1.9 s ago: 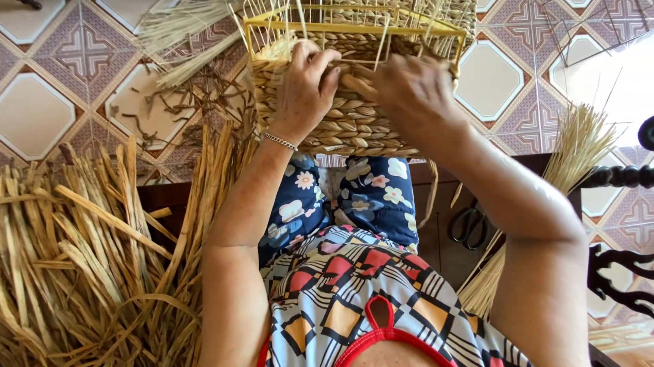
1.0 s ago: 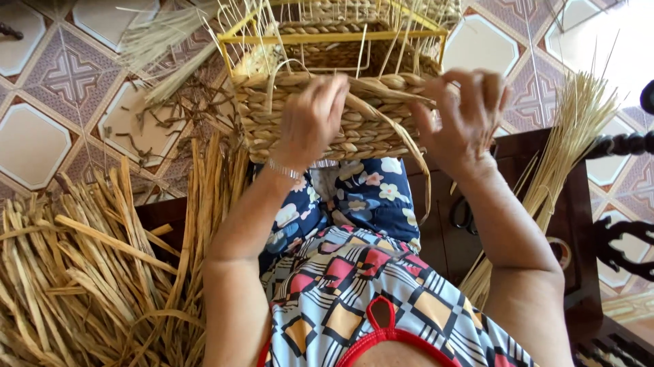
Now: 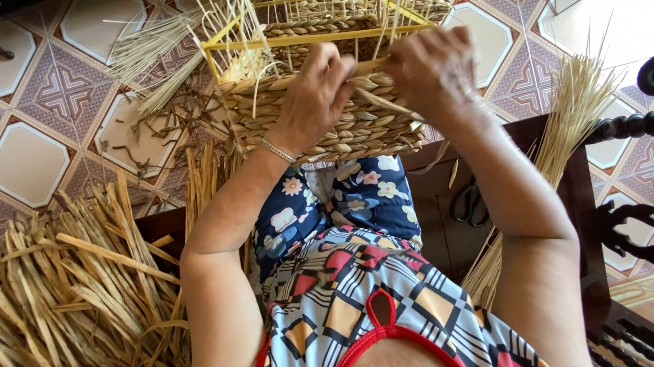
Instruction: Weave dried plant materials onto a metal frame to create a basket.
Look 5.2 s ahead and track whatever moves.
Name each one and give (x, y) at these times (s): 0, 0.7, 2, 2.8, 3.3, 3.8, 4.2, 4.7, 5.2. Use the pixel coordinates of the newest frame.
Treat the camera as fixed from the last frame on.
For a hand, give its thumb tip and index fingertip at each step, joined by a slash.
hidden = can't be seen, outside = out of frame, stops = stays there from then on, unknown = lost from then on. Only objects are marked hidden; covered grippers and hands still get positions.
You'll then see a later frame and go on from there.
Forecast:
woven basket with yellow metal frame: (322, 87) (321, 86) (315, 88) (320, 88) (334, 81) (307, 89) (296, 78) (296, 81) (298, 85)
dried water hyacinth strand: (393, 107) (401, 109) (403, 104) (396, 106) (414, 96) (376, 105) (383, 99) (376, 83) (367, 80)
long dried water hyacinth strand: hidden hidden hidden hidden (214, 196) (289, 155) (482, 95) (460, 102) (440, 99)
left hand: (357, 75)/(349, 67) (358, 58)/(362, 38) (358, 64)/(354, 70) (339, 73)/(317, 50) (196, 156)/(188, 160) (260, 157)/(246, 146) (327, 82)/(319, 67) (333, 77)/(334, 62) (341, 69)/(340, 73)
right hand: (380, 62)/(399, 64) (416, 79)/(420, 67) (387, 77)/(411, 82) (400, 75)/(416, 83) (420, 64)/(439, 71) (338, 150)/(329, 134) (491, 66)/(475, 48) (378, 77)/(388, 76) (354, 79)/(374, 79)

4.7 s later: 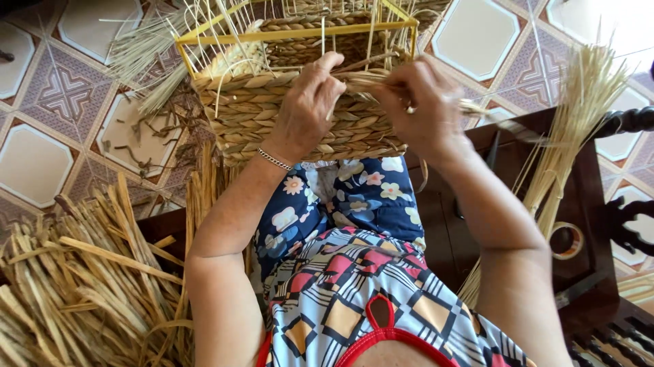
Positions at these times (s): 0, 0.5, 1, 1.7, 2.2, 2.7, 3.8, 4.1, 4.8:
dried water hyacinth strand: (383, 87) (373, 84) (386, 91) (410, 101) (396, 94) (398, 100) (396, 99) (403, 99) (405, 108)
long dried water hyacinth strand: (470, 107) (449, 103) (401, 101) (465, 132) (420, 110) (414, 99) (419, 92) (458, 149) (425, 153)
left hand: (339, 82)/(340, 66) (347, 72)/(346, 77) (353, 60)/(358, 36) (384, 89)/(372, 80) (361, 80)/(359, 91) (380, 51)/(381, 24) (382, 114)/(403, 80) (401, 113)/(385, 89) (395, 106)/(379, 28)
right hand: (385, 82)/(395, 80) (360, 82)/(381, 83) (393, 109)/(408, 102) (425, 35)/(430, 51) (395, 66)/(422, 64) (401, 113)/(422, 94) (411, 85)/(410, 88) (406, 55)/(410, 49) (392, 37)/(397, 44)

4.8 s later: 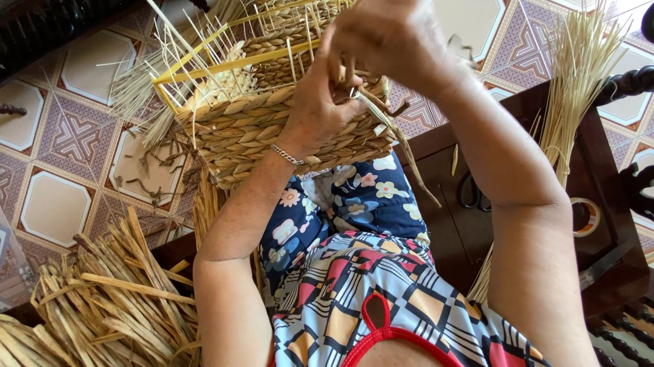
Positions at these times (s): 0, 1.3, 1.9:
dried water hyacinth strand: (376, 102) (357, 81) (359, 76)
long dried water hyacinth strand: (404, 143) (385, 151) (379, 157)
left hand: (366, 101)/(333, 29) (339, 63)/(332, 68) (343, 63)/(335, 66)
right hand: (342, 36)/(350, 41) (372, 85)/(384, 90) (366, 107)/(355, 97)

